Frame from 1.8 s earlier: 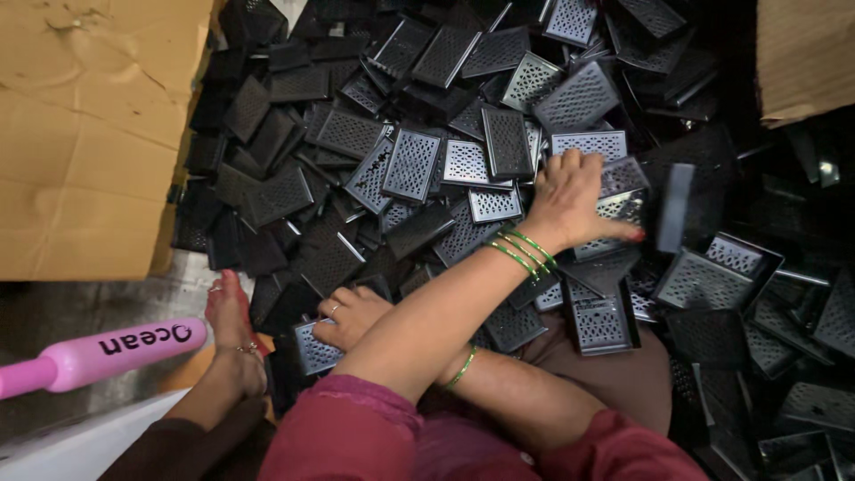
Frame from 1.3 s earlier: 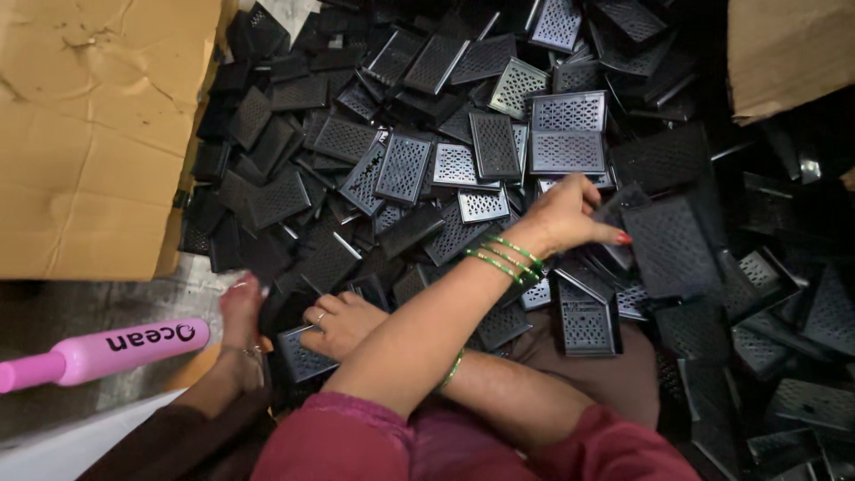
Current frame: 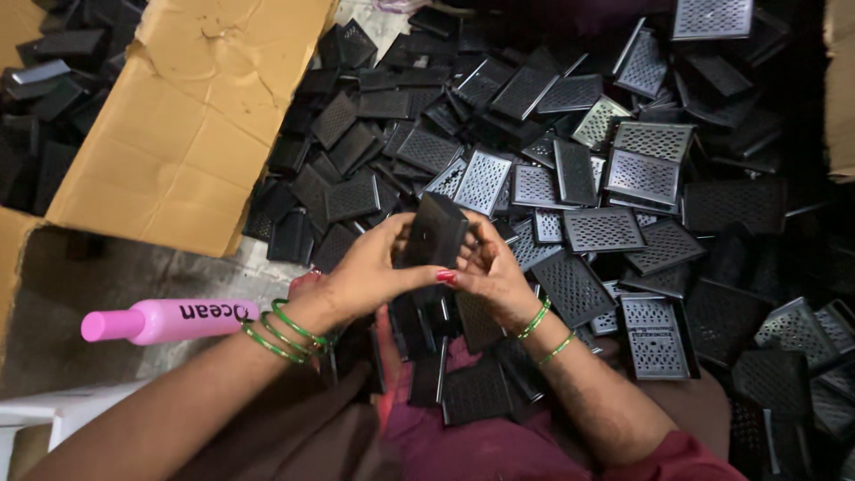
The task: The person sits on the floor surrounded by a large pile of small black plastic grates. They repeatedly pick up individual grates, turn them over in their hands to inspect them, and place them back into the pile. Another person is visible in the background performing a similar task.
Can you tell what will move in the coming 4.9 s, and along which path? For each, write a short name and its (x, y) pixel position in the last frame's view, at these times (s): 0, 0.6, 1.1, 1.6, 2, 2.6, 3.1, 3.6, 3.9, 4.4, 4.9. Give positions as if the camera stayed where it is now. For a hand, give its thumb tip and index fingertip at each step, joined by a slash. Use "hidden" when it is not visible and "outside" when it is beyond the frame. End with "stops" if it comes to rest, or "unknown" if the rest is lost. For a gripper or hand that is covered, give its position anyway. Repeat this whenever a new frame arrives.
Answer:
black perforated plastic grate: (436, 235) (438, 245) (429, 238) (449, 259) (434, 279) (323, 198) hidden hidden hidden hidden hidden
black perforated plastic grate: hidden hidden hidden hidden hidden hidden hidden hidden hidden (485, 249) (468, 261)
left hand: (439, 273)/(436, 226) (429, 301)/(433, 235) (439, 272)/(436, 239) (435, 274)/(435, 255) (424, 304)/(414, 286) (323, 228)/(314, 233) (235, 160)/(241, 160) (436, 292)/(437, 263) (460, 299)/(449, 240) (427, 283)/(418, 239) (424, 293)/(419, 237)
right hand: (452, 278)/(451, 213) (452, 303)/(447, 225) (436, 293)/(458, 221) (461, 266)/(464, 252) (456, 269)/(442, 254) (470, 264)/(467, 231) (701, 230)/(787, 208) (562, 237)/(547, 217) (512, 252)/(505, 243) (481, 264)/(480, 217) (475, 258)/(461, 242)

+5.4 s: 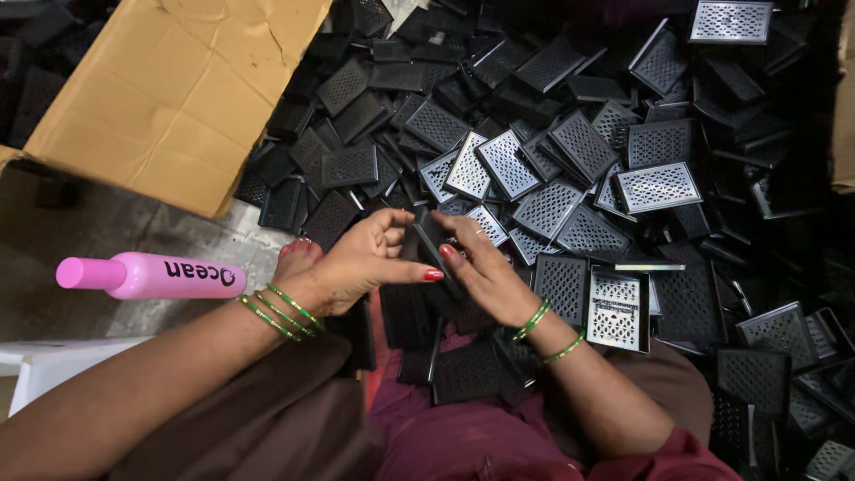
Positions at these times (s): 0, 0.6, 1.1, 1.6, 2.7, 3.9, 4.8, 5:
black perforated plastic grate: (430, 249) (429, 243) (432, 244) (434, 246) (451, 246) hidden hidden hidden
left hand: (424, 273)/(420, 218) (430, 280)/(422, 211) (432, 282)/(423, 211) (441, 293)/(428, 214) (423, 226)/(429, 217) (351, 183)/(338, 141) (420, 286)/(454, 254) (433, 286)/(451, 246)
right hand: (445, 252)/(440, 214) (445, 287)/(439, 215) (448, 291)/(442, 218) (443, 294)/(447, 215) (469, 229)/(468, 245) (474, 265)/(464, 233) (508, 226)/(523, 194) (514, 230)/(536, 196)

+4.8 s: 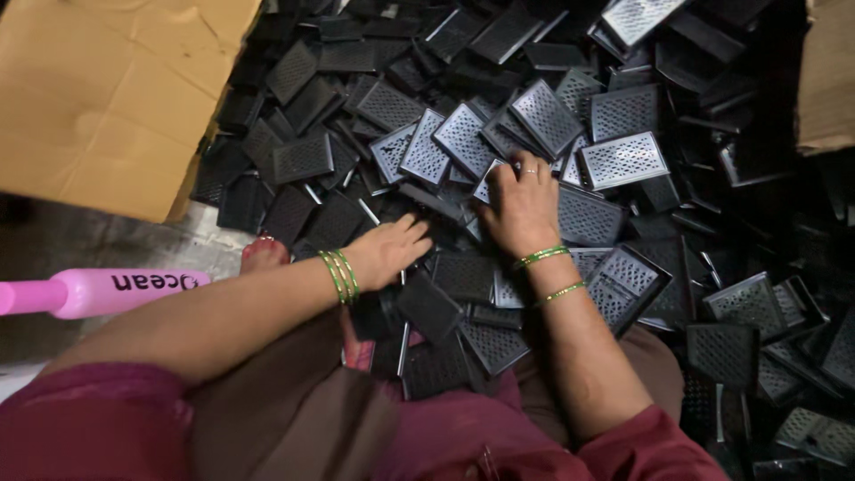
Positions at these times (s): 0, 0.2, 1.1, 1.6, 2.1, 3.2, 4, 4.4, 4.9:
black perforated plastic grate: hidden hidden (515, 166) (478, 198) (438, 204) (445, 205) (441, 206) (440, 213) (467, 228)
black perforated plastic grate: hidden hidden (394, 222) (387, 214) (432, 204) (435, 204) hidden hidden hidden
left hand: (399, 274)/(431, 238) (412, 273)/(426, 231) (394, 244)/(399, 193) (391, 195)/(371, 183) (435, 236)/(422, 190) (444, 255)/(443, 183) (444, 259)/(439, 179) (443, 264)/(437, 183) (461, 241)/(461, 220)
right hand: (482, 207)/(494, 173) (488, 211)/(507, 174) (491, 190)/(518, 155) (480, 213)/(483, 171) (452, 246)/(450, 191) (458, 246)/(468, 182) (451, 259)/(461, 170) (444, 263)/(453, 174) (472, 207)/(478, 197)

